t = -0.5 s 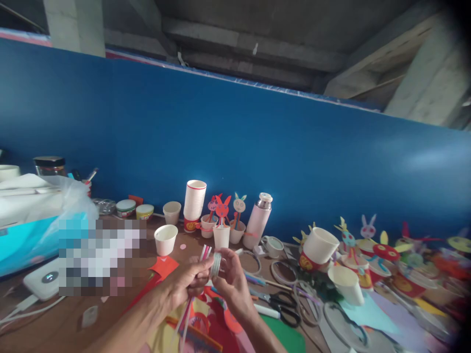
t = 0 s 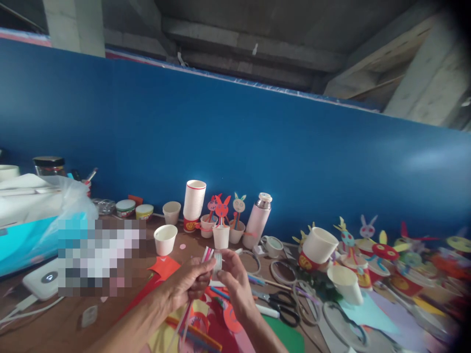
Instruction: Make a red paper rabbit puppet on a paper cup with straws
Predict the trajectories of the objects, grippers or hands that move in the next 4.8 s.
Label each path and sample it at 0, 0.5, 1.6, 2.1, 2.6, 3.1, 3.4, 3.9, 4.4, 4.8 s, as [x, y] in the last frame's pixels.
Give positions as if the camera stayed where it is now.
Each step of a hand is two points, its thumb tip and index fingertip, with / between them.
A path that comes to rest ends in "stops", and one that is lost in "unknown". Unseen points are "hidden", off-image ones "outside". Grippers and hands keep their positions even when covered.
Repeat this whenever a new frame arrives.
right hand: [220, 274]/[220, 256] [220, 277]/[219, 256] [216, 268]/[217, 251] [219, 269]/[220, 252] [218, 272]/[220, 252] [217, 279]/[219, 254] [223, 273]/[223, 257] [220, 280]/[219, 258] [216, 278]/[220, 258] [218, 282]/[221, 265]

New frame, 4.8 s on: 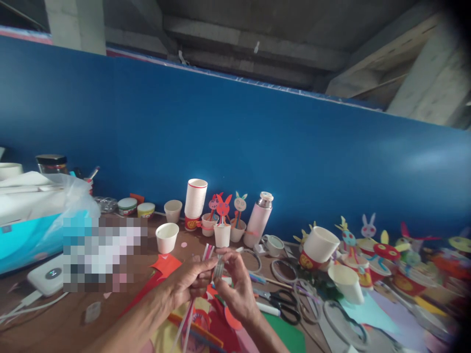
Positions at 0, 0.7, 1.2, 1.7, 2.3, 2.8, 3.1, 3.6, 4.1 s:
roll of clear tape: [218, 271] [220, 269] [219, 263] [222, 259] [218, 256] [221, 259] [219, 258] [222, 264] [219, 258]
left hand: [218, 257]/[204, 270] [221, 261]/[206, 275] [220, 260]/[206, 272] [214, 251]/[204, 266] [215, 252]/[207, 257] [216, 253]/[207, 264] [215, 253]/[207, 264] [220, 258]/[211, 267] [220, 257]/[213, 264]
right hand: [220, 279]/[223, 263] [225, 266]/[222, 260] [225, 261]/[221, 254] [225, 271]/[233, 241] [230, 257]/[225, 253] [231, 262]/[227, 260] [229, 269]/[226, 259] [231, 263]/[227, 261] [229, 267]/[228, 253]

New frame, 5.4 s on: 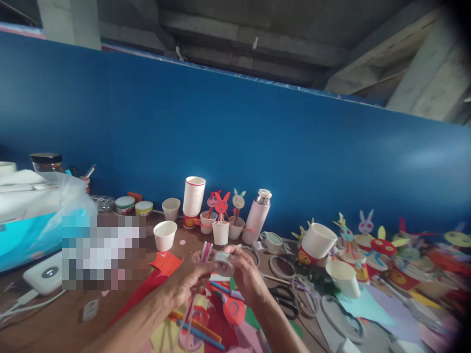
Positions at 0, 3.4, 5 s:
left hand: [223, 262]/[220, 262] [213, 248]/[218, 246] unknown

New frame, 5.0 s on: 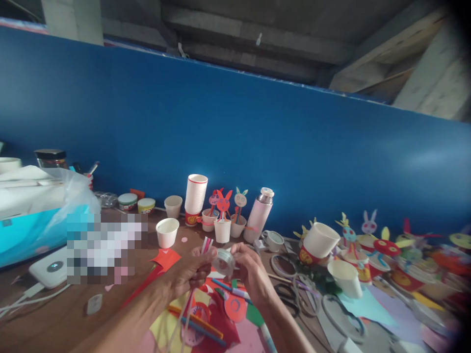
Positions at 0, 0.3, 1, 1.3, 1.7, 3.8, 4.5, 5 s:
right hand: [235, 260]/[233, 255] [235, 264]/[232, 255] [236, 262]/[234, 255] [233, 263]/[233, 256] [234, 261]/[233, 254] [236, 260]/[234, 255] [235, 260]/[234, 252] [232, 251]/[228, 248]

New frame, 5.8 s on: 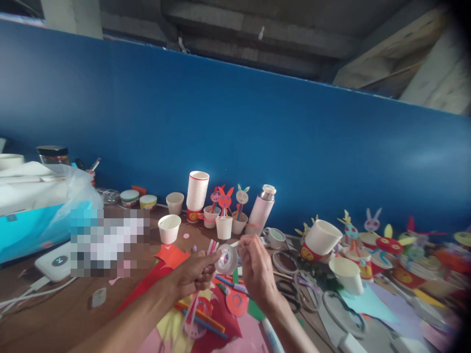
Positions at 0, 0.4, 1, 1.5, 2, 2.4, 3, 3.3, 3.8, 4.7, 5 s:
bundle of pink and white straws: [197, 292] [202, 290] [197, 291] [198, 292] [198, 292] [201, 297] [197, 290] [197, 293] [199, 292] [196, 281] [197, 281]
roll of clear tape: [226, 259] [229, 258] [227, 259] [227, 258] [227, 259] [229, 256] [234, 275] [231, 281] [228, 281] [221, 256] [225, 254]
left hand: [222, 249]/[207, 266] [223, 249]/[208, 266] [224, 248]/[212, 265] [222, 245]/[208, 267] [224, 250]/[207, 269] [225, 251]/[210, 271] [225, 249]/[226, 251] [228, 254]/[227, 255] [231, 254]/[223, 259] [218, 241]/[211, 245] [219, 242]/[212, 244]
right hand: [248, 247]/[242, 249] [248, 245]/[240, 244] [241, 248]/[237, 252] [243, 243]/[236, 241] [241, 248]/[237, 252] [248, 241]/[243, 244] [241, 251]/[234, 253] [235, 254]/[229, 256] [234, 254]/[223, 254] [220, 257]/[223, 251] [223, 255]/[225, 254]

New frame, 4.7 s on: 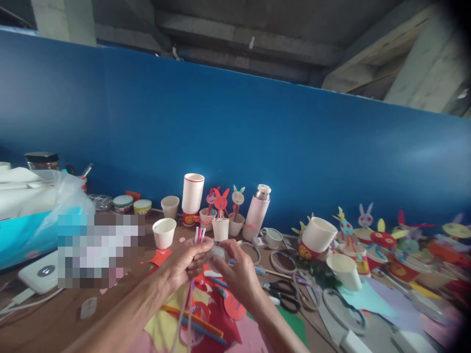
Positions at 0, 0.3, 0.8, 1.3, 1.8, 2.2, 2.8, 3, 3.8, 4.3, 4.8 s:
roll of clear tape: [217, 257] [222, 255] [224, 259] [215, 268] [206, 269] [211, 275] [229, 278] [232, 275] [239, 278] [240, 279] [240, 272]
left hand: [213, 242]/[207, 246] [215, 243]/[208, 246] [213, 240]/[205, 245] [214, 239]/[203, 249] [216, 243]/[205, 252] [217, 244]/[208, 252] [215, 240]/[219, 248] [215, 239]/[221, 248] stops
right hand: [216, 258]/[219, 252] [219, 257]/[221, 255] [229, 260]/[225, 258] [211, 267]/[212, 257] [223, 249]/[215, 247] [220, 250]/[216, 254] [226, 246]/[225, 255] [229, 243]/[228, 253] [230, 245]/[227, 255] [230, 246]/[225, 250] [234, 242]/[230, 247]

